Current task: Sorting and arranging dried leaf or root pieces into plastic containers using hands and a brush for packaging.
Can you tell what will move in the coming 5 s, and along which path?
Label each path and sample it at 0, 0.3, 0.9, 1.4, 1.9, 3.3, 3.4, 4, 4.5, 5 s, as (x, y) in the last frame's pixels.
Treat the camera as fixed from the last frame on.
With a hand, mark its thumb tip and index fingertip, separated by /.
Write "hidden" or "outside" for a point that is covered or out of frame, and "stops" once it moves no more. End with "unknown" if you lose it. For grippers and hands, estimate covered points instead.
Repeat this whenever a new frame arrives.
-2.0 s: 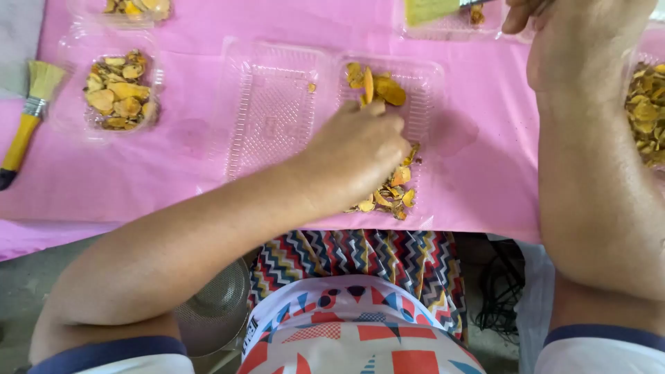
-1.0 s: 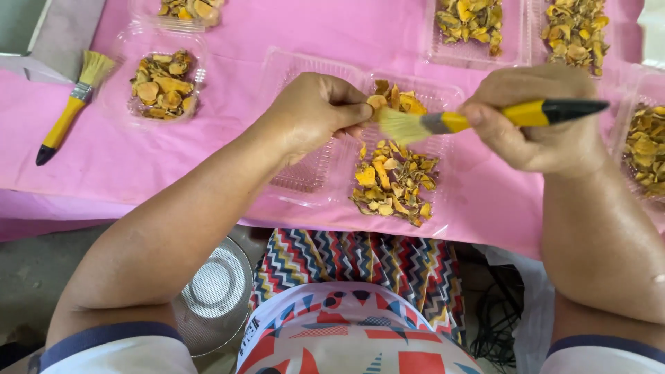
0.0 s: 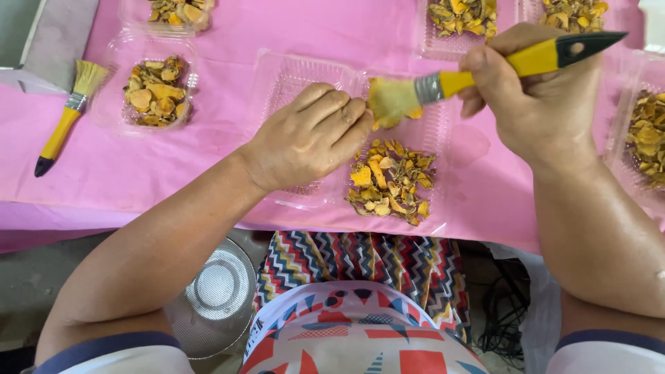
yellow-handled paintbrush: (497, 71) (548, 25) (544, 30) (535, 33) (530, 33) (464, 118) (480, 116) (502, 52) (525, 32) (522, 29)
dried turmeric slice: (372, 108) (386, 98) hidden hidden hidden hidden hidden hidden hidden hidden
dried turmeric slice: hidden hidden hidden hidden hidden hidden (358, 99) (361, 81) (375, 88) hidden
left hand: (363, 110)/(364, 115) (362, 92)/(367, 97) (399, 134)/(397, 132) (375, 168)/(383, 179) (357, 164)/(362, 177) (360, 110)/(363, 107) (351, 99)/(354, 99) (365, 82)/(365, 80) (378, 84)/(376, 80) (360, 114)/(357, 113)
right hand: (480, 41)/(472, 60) outside/(531, 18) (534, 2)/(527, 62) (516, 0)/(516, 57) (511, 3)/(517, 48) (459, 113)/(451, 110) (458, 103)/(458, 105) (531, 15)/(518, 20) outside/(507, 23) outside/(523, 25)

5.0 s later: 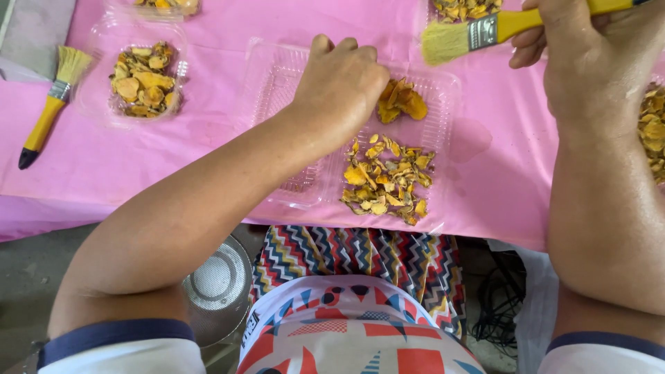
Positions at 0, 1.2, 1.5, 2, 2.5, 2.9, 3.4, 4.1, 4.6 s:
yellow-handled paintbrush: (538, 19) (539, 79) (518, 112) (529, 107) (528, 80) (515, 90) (532, 53) (545, 60) (559, 25)
dried turmeric slice: hidden (398, 135) (384, 116) (381, 120) (382, 129) (381, 119) (379, 105) (384, 82) (385, 90)
left hand: (364, 107)/(361, 106) (385, 144)/(387, 138) (377, 119)/(377, 117) (375, 121)/(374, 113) (371, 128)/(372, 115) (371, 128)/(372, 118) (370, 115)/(382, 71) (377, 105)/(378, 13) (363, 88)/(364, 97)
right hand: outside/(539, 15) (522, 54)/(503, 75) (486, 99)/(491, 121) (505, 83)/(501, 90) (542, 61)/(526, 62) (503, 67)/(489, 79) (528, 23)/(515, 37) (538, 24)/(525, 40) outside/(555, 26)

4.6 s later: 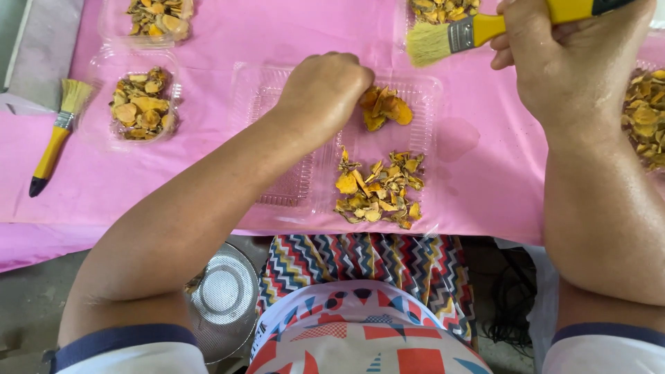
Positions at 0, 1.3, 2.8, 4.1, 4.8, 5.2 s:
yellow-handled paintbrush: (525, 21) (515, 30) (454, 102) (515, 45) (462, 90) (535, 21)
left hand: (348, 96)/(349, 104) (388, 179)/(397, 186) (346, 113)/(333, 42) (354, 102)/outside (353, 80)/outside (360, 91)/(389, 70)
right hand: outside/(521, 22) (499, 1)/(491, 51) (448, 86)/(437, 100) (490, 32)/(479, 42) (459, 76)/(454, 80) outside/(526, 8)

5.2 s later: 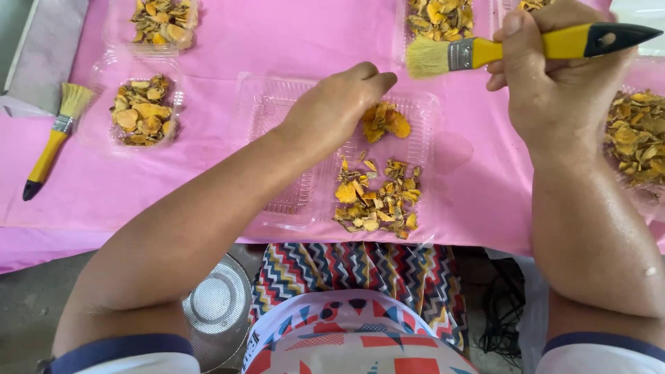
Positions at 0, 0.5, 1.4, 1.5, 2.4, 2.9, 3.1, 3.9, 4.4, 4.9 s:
yellow-handled paintbrush: (528, 48) (528, 46) (452, 98) (454, 96) (451, 97) (473, 88) (504, 105) (482, 78) (541, 51) (562, 25)
dried turmeric slice: hidden hidden hidden hidden hidden (367, 166) (367, 138) (367, 131) hidden hidden
left hand: (361, 104)/(389, 86) (382, 123)/(384, 115) (352, 186)/(357, 184) (347, 194)/(354, 188) (360, 194)/(369, 194) (353, 166)/(390, 125) (357, 146)/(363, 82) (359, 131)/(381, 156) (358, 119)/(382, 113) (397, 114)/(395, 116)
right hand: (517, 16)/(519, 35) (521, 15)/(509, 42) (434, 79)/(453, 104) (435, 77)/(451, 103) (434, 78)/(453, 101) (449, 68)/(464, 92) (483, 85)/(479, 102) (501, 32)/(491, 60) (521, 19)/(512, 43) outside/(531, 25)

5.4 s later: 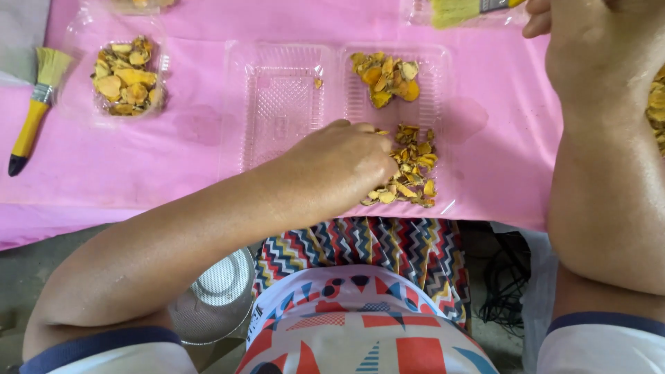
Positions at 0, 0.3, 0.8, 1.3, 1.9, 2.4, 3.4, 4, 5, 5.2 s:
yellow-handled paintbrush: (509, 3) (487, 12) outside (522, 85) (485, 109) (547, 17) outside outside (479, 57) (476, 58)
clear plastic clamshell container: (339, 127) (339, 127) (339, 127) (339, 127) (339, 127) (339, 127) (339, 127) (339, 127) (347, 151) (347, 151)
dried turmeric slice: hidden hidden hidden (369, 154) (351, 86) (350, 87) (378, 62) hidden hidden hidden
left hand: (363, 180)/(365, 188) (369, 181)/(371, 193) (383, 158)/(393, 154) (366, 154)/(379, 102) (344, 91)/(337, 38) (336, 92)/(341, 17) (350, 65)/(399, 9) (396, 111)/(382, 89) (393, 177)/(422, 149) (394, 184)/(413, 179)
right hand: outside/(538, 14) outside/(530, 13) outside (487, 75)/(479, 82) (464, 106)/(457, 108) (576, 6)/(564, 3) outside outside (449, 44)/(463, 64) (447, 40)/(467, 62)

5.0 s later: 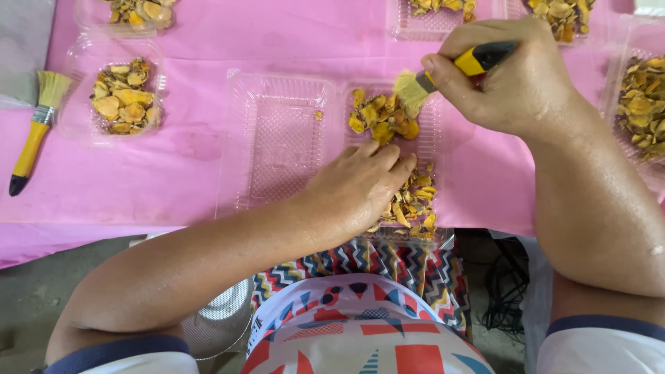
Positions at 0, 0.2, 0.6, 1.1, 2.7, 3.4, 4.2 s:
yellow-handled paintbrush: (457, 69) (455, 69) (452, 68) (451, 69) hidden (466, 53) (465, 235)
left hand: (382, 185)/(410, 157) (383, 192)/(401, 186) (389, 182)/(424, 155) (373, 177)/(408, 170) (365, 202)/(377, 205) (370, 205)/(374, 215) (363, 157)/(365, 152)

